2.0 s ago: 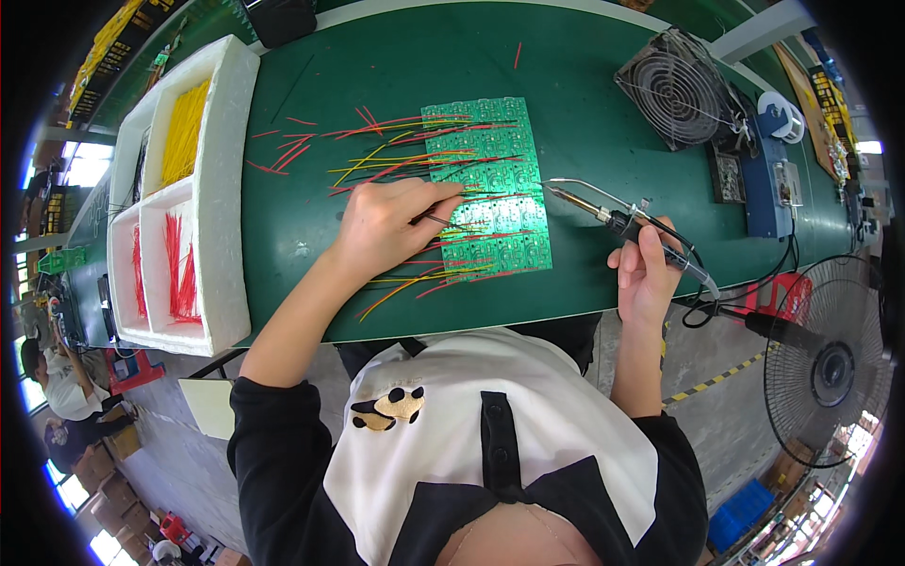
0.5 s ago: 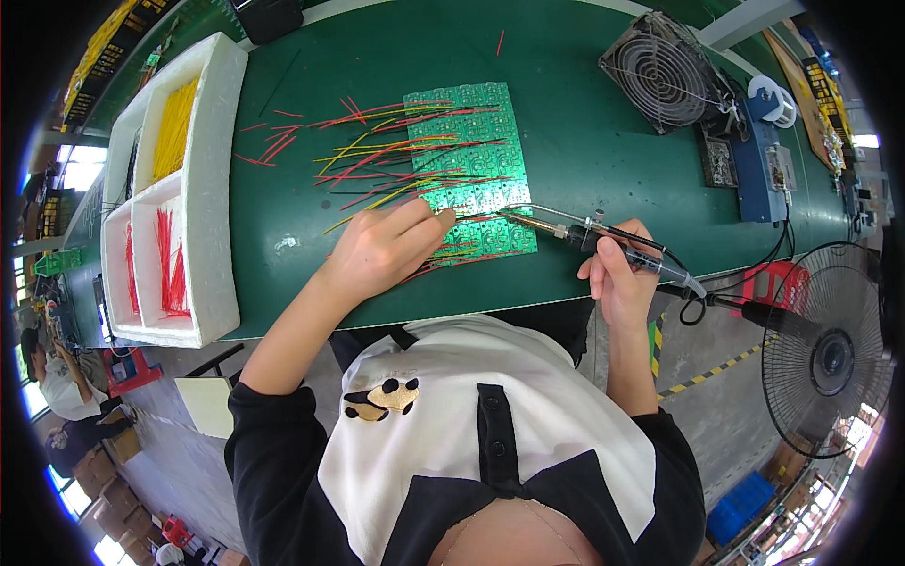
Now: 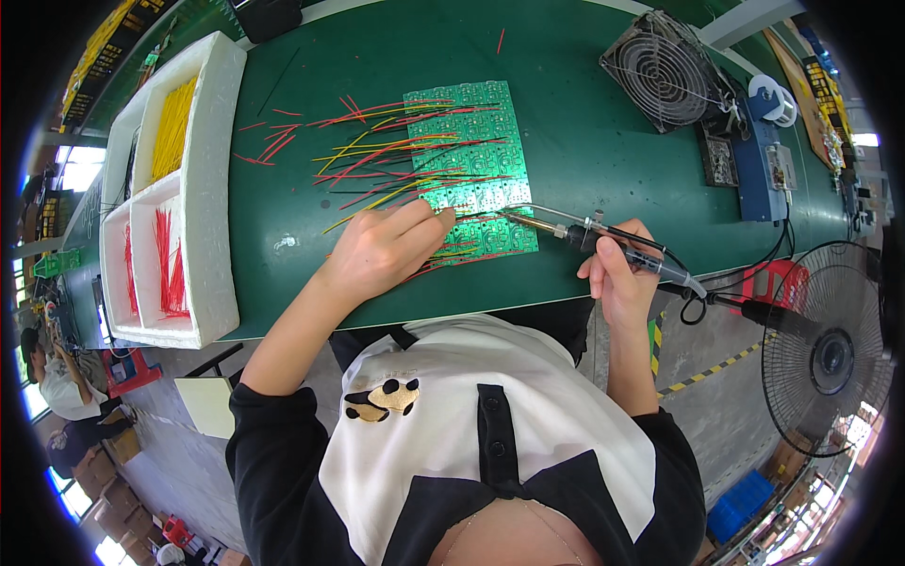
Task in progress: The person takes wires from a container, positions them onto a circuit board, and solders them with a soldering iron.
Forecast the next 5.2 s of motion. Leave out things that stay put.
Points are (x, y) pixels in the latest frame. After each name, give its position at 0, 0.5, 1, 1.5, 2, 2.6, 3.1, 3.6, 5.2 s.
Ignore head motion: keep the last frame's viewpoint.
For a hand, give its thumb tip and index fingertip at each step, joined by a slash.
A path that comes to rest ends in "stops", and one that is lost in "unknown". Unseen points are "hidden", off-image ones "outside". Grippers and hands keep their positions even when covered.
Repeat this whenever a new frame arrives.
soldering iron with solder feed tube: (583, 239) (601, 227) (582, 236) (582, 237) (585, 235) (612, 233) (608, 256) (590, 265) (586, 267)
thin black wire: (470, 215) (467, 215) (470, 213) (470, 214) (469, 212) (445, 222) stops
left hand: (436, 232)/(445, 219) (437, 229)/(444, 217) (433, 233)/(446, 218) (431, 233)/(445, 218) (431, 234)/(445, 217) (343, 218)/(349, 212) (448, 264)/(454, 258) (457, 257)/(459, 251) (454, 258)/(459, 254)
right hand: (605, 236)/(609, 246) (624, 227)/(620, 234) (602, 236)/(606, 243) (605, 236)/(606, 243) (610, 233)/(611, 243) (636, 236)/(631, 243) (628, 257)/(630, 261) (611, 266)/(615, 267) (607, 269)/(613, 268)

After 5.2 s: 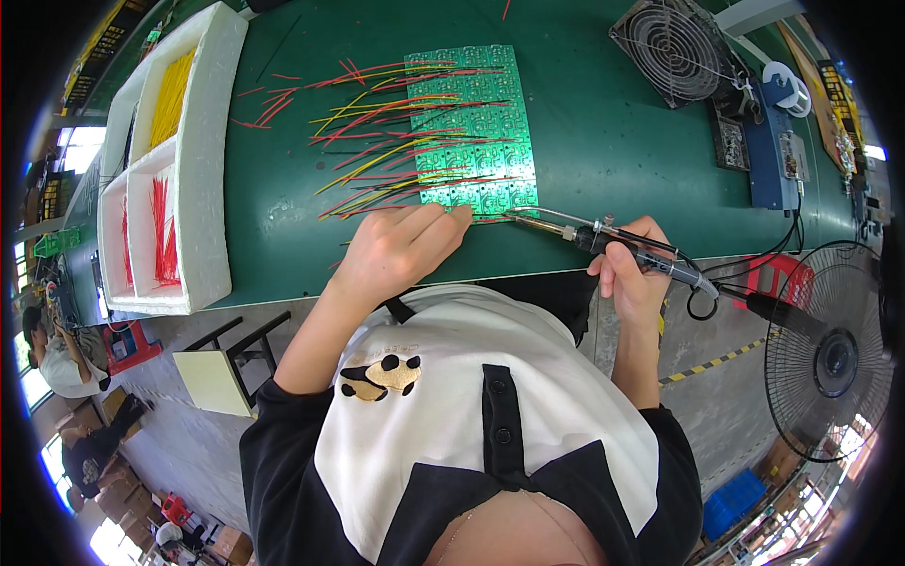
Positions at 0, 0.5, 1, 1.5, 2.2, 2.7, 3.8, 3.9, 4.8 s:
soldering iron with solder feed tube: (590, 239) (592, 237) (592, 236) (612, 216) (637, 189) (639, 172) (638, 168) (637, 168) (631, 164)
left hand: (452, 223)/(457, 219) (451, 227)/(458, 218) (443, 231)/(459, 215) (451, 227)/(459, 220) (459, 230)/(467, 216) (278, 156)/(259, 118) (164, 87)/(166, 85) (163, 86)/(166, 83) unknown

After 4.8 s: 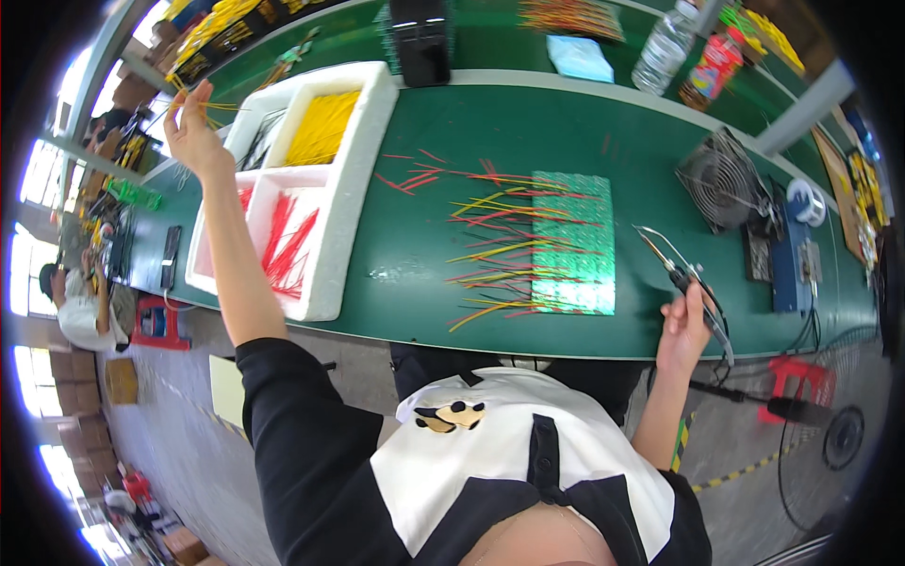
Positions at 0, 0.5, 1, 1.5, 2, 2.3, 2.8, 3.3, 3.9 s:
soldering iron with solder feed tube: (680, 279) (693, 228) (662, 205) (656, 211) (652, 215) (651, 215) (675, 213) (673, 237) (655, 242)
bunch of yellow wires: (198, 102) (517, 160) (551, 170) (561, 187) (561, 188) (562, 187) (561, 183) (558, 189) (561, 219)
left hand: (190, 97)/(191, 94) (507, 167)/(502, 169) (553, 180)/(554, 172) (552, 191)/(559, 183) (549, 191)/(555, 182) (550, 191)/(557, 182) (549, 185)/(556, 178) (537, 194)/(546, 185) (541, 216)/(554, 210)
right hand: (697, 287)/(691, 279) (713, 234)/(702, 226) (676, 201)/(672, 206) (672, 207)/(671, 216) (667, 210)/(668, 221) (667, 211)/(668, 221) (695, 209)/(685, 214) (691, 236)/(685, 242) (674, 238)/(672, 246)

